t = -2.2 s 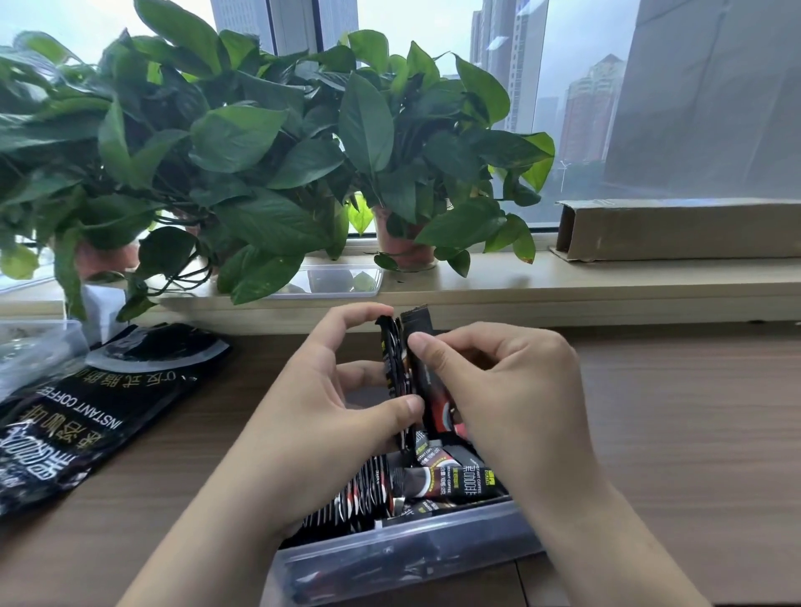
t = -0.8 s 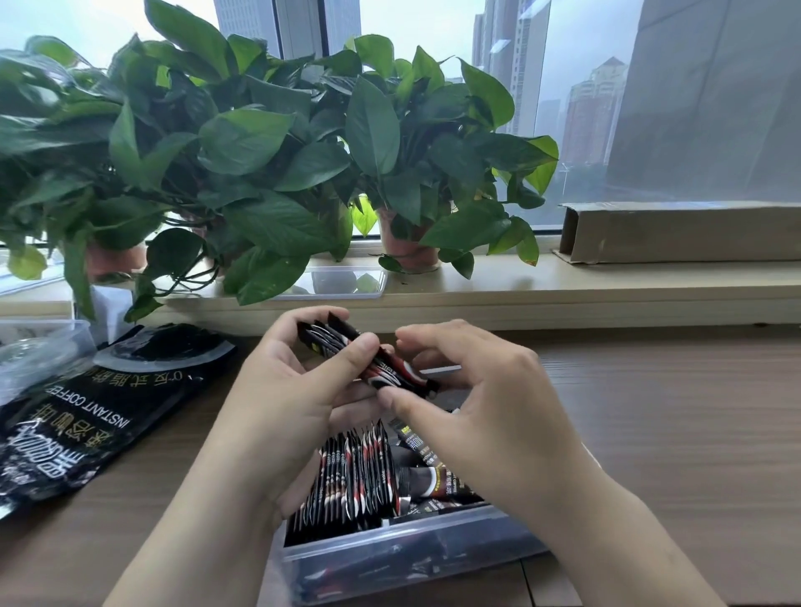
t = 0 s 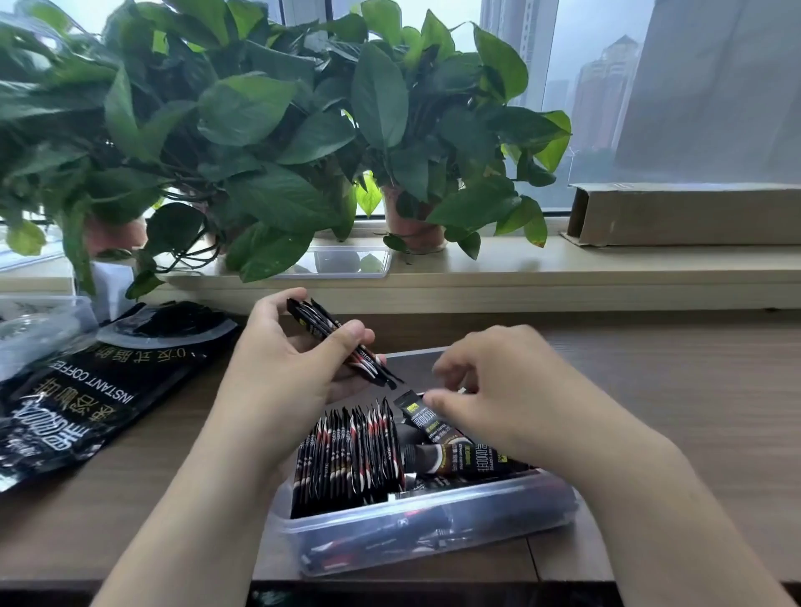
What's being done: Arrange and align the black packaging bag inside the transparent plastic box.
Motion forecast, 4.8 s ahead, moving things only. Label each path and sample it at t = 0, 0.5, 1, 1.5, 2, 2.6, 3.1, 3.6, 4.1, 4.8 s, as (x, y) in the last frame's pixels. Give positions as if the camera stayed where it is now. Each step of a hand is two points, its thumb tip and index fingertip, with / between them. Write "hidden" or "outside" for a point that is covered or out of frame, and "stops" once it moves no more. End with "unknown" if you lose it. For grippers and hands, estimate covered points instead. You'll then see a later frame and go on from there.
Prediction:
bundle of black coffee sachets: (344, 343) (344, 348) (368, 355) (364, 358) (407, 371) (371, 346) (359, 346) (400, 350) (462, 381) (405, 425)
black coffee sachet with yellow label: (432, 423) (429, 411) (393, 348) (407, 383) (423, 359) hidden hidden hidden hidden hidden
left hand: (358, 318)/(316, 280) (365, 329)/(330, 292) (384, 340)/(366, 301) (372, 331)/(356, 298) (418, 348)/(406, 300) (370, 315)/(366, 304) (364, 307)/(358, 322) (356, 279)/(383, 296) (365, 431)/(435, 425) (391, 448)/(421, 434)
right hand: (420, 394)/(438, 386) (439, 415)/(458, 414) (400, 360)/(398, 354) (400, 374)/(387, 375) (405, 317)/(408, 326) (374, 371)/(363, 308) (371, 378)/(381, 341) (405, 379)/(423, 375) (448, 383)/(483, 398) (405, 455)/(442, 434)

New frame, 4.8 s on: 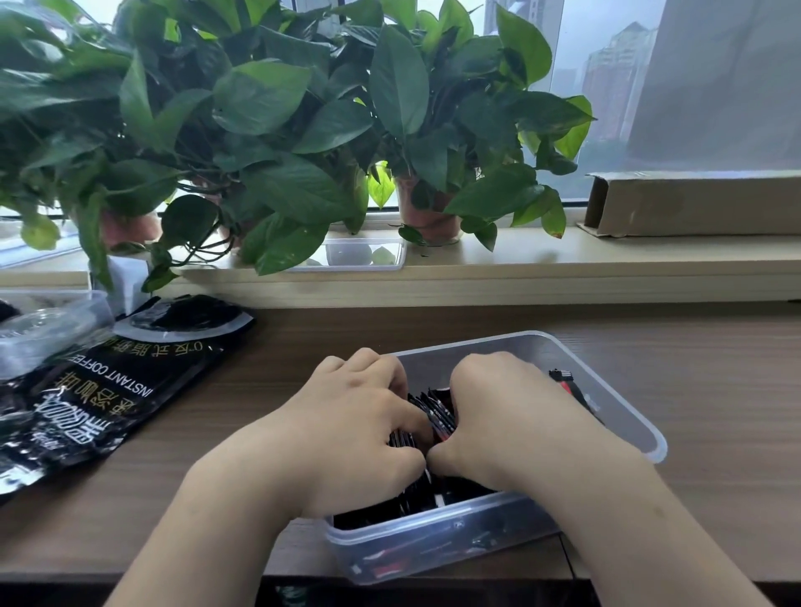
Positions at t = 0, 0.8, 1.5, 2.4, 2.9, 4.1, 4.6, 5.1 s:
bundle of black coffee sachets: (434, 419) (442, 448) (445, 459) hidden hidden hidden hidden hidden
stack of black coffee sachets: hidden hidden hidden (521, 421) (486, 419) (505, 318) (497, 318) (527, 302)
left hand: (420, 442)/(447, 429) (413, 440)/(464, 423) (410, 450)/(476, 452) (420, 453)/(485, 453) (421, 449)/(484, 449) (432, 422)/(478, 415) (483, 366)/(480, 362) (387, 340)/(383, 333)
right hand: (433, 449)/(472, 429) (443, 445)/(469, 455) (502, 398)/(450, 422) (504, 358)/(470, 371) (470, 418)/(466, 405) (479, 276)/(479, 280) (488, 275)/(486, 282) (522, 259)/(518, 277)

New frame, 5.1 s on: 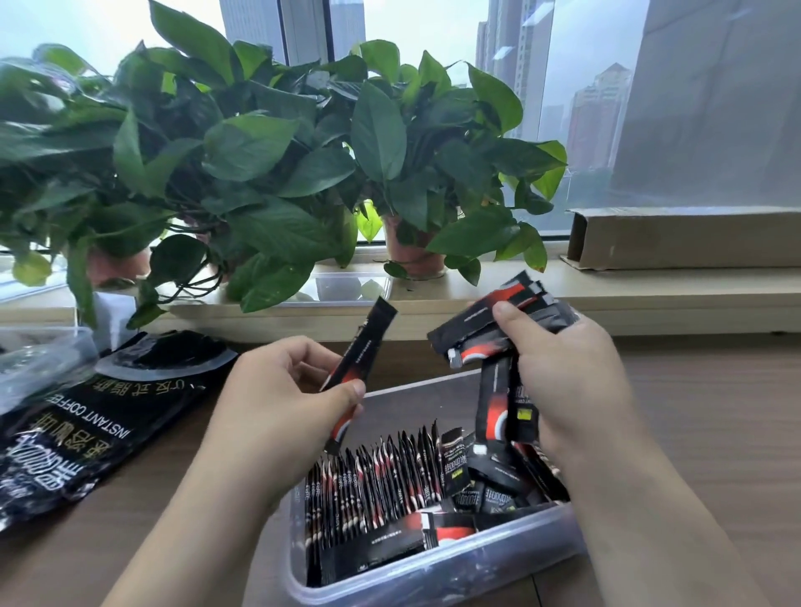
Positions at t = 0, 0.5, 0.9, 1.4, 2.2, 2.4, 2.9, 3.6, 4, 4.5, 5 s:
stack of black coffee sachets: (498, 344) (426, 387) (423, 387) (421, 381) (463, 377) (446, 376) (447, 373) (464, 378) (469, 396) (463, 398) (371, 392)
left hand: (362, 383)/(356, 376) (403, 397)/(392, 388) (413, 405)/(428, 405) (395, 395)/(392, 383) (349, 381)/(367, 368) (347, 381)/(363, 376) (346, 383)/(366, 354) (405, 355)/(384, 283) (400, 363)/(394, 354) (360, 407)/(417, 341) (406, 367)/(396, 321)
right hand: (493, 302)/(490, 320) (409, 334)/(393, 365) (427, 327)/(427, 396) (414, 345)/(399, 351) (438, 326)/(432, 335) (420, 339)/(412, 347) (424, 345)/(415, 351) (442, 328)/(431, 331) (443, 326)/(428, 329) (460, 317)/(446, 312) (468, 310)/(445, 300)

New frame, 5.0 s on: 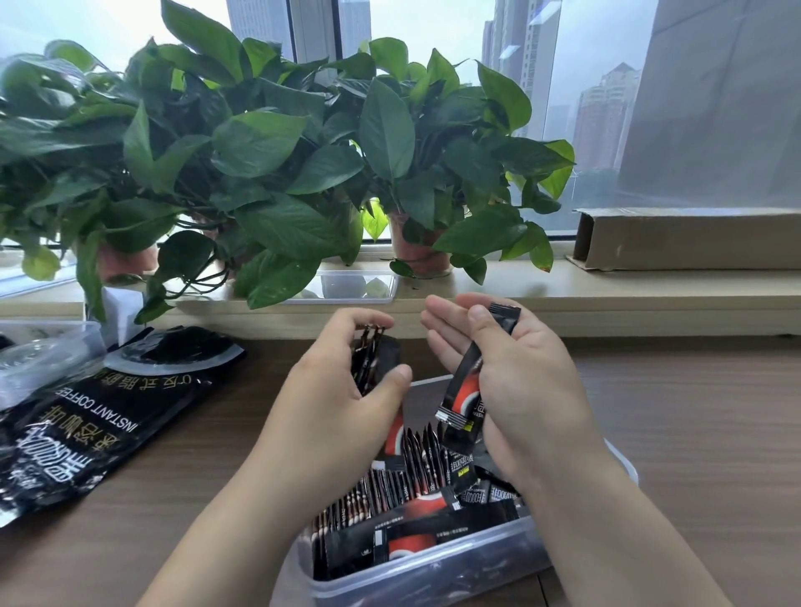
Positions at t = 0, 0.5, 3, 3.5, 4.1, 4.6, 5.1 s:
stack of black coffee sachets: (379, 388) (427, 390) (384, 417) (389, 408) (356, 391) (361, 390) (333, 374)
black and red coffee sachets: (425, 531) (425, 531) (425, 531) (425, 531) (425, 531) (406, 537) (405, 465)
left hand: (413, 364)/(404, 318) (456, 365)/(462, 319) unknown
right hand: (476, 308)/(453, 297) (442, 303)/(412, 322) (351, 526)/(355, 312) (355, 513)/(362, 303) (366, 459)/(382, 300) (412, 540)/(402, 489) (420, 469)/(433, 473)

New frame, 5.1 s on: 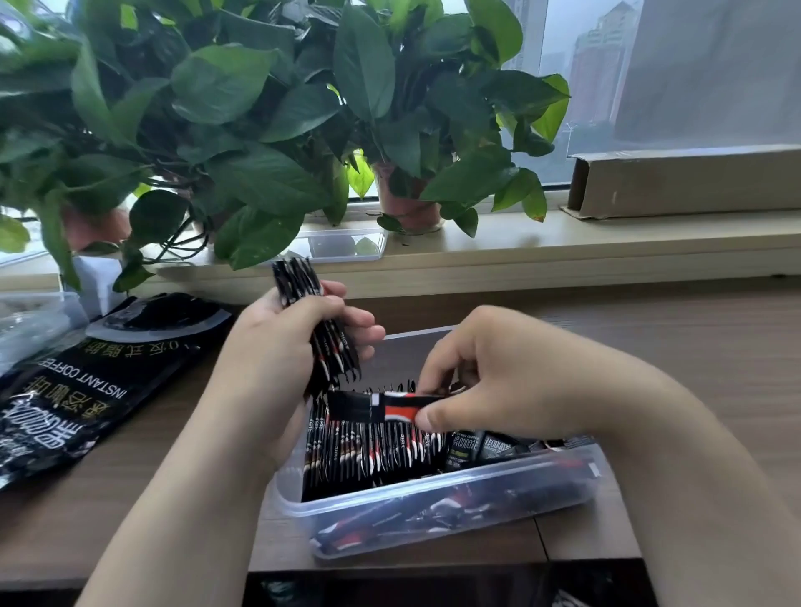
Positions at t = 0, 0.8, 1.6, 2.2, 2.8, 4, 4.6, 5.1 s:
stack of black coffee sachets: (318, 325) (323, 339) (350, 339) (336, 334) (351, 343) (399, 411) stops
black and red coffee sachets: (394, 408) (376, 355) (371, 339) hidden hidden hidden hidden hidden
left hand: (332, 300)/(343, 292) (347, 285)/(388, 317) (373, 289)/(397, 310) (349, 285)/(354, 294) (366, 300)/(370, 308) (437, 382)/(434, 403) (438, 380)/(438, 396) (436, 380)/(436, 403)
right hand: (412, 414)/(425, 418) (371, 366)/(364, 372) (377, 332)/(380, 365) (428, 382)/(457, 388) (428, 426)/(427, 399) (499, 409)/(468, 438) (479, 395)/(452, 374) (488, 364)/(484, 378)

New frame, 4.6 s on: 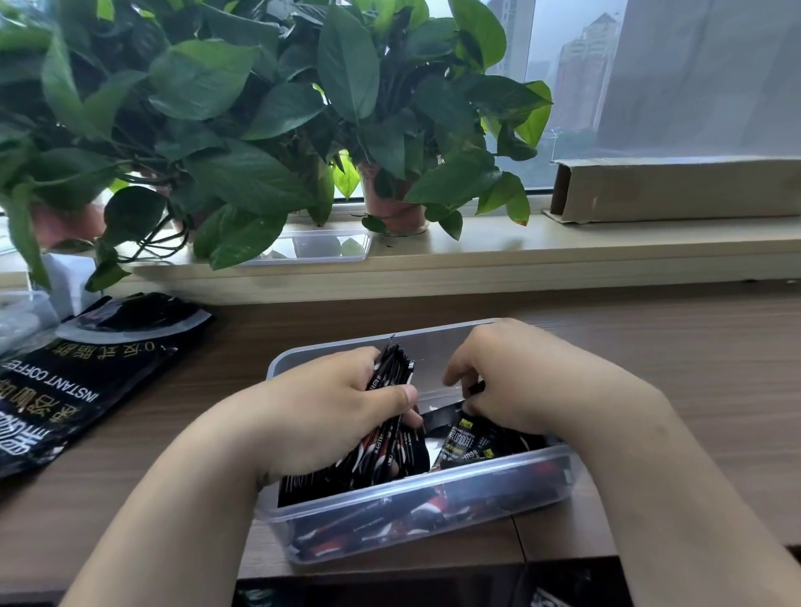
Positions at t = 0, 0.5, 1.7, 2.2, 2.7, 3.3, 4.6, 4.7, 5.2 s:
stack of black coffee sachets: (383, 413) (383, 414) (380, 356) (356, 346) (360, 348) (342, 350) (369, 379) (368, 377) (355, 365)
black coffee sachet with yellow label: (444, 417) (453, 408) (427, 289) (377, 317) (386, 329) hidden hidden hidden hidden
left hand: (419, 382)/(419, 398) (417, 382)/(417, 405) (422, 350)/(405, 341) (392, 311)/(402, 321) (399, 317)/(422, 351) (381, 327)/(386, 337) (402, 357)/(400, 364) (402, 358)/(399, 364) (390, 339)/(387, 349)
right hand: (460, 396)/(434, 376) (469, 366)/(465, 379) (437, 274)/(436, 278) (396, 301)/(383, 315) (362, 467)/(373, 233) (454, 311)/(454, 275) (416, 389)/(462, 395) (417, 395)/(458, 399) (417, 407)/(444, 400)

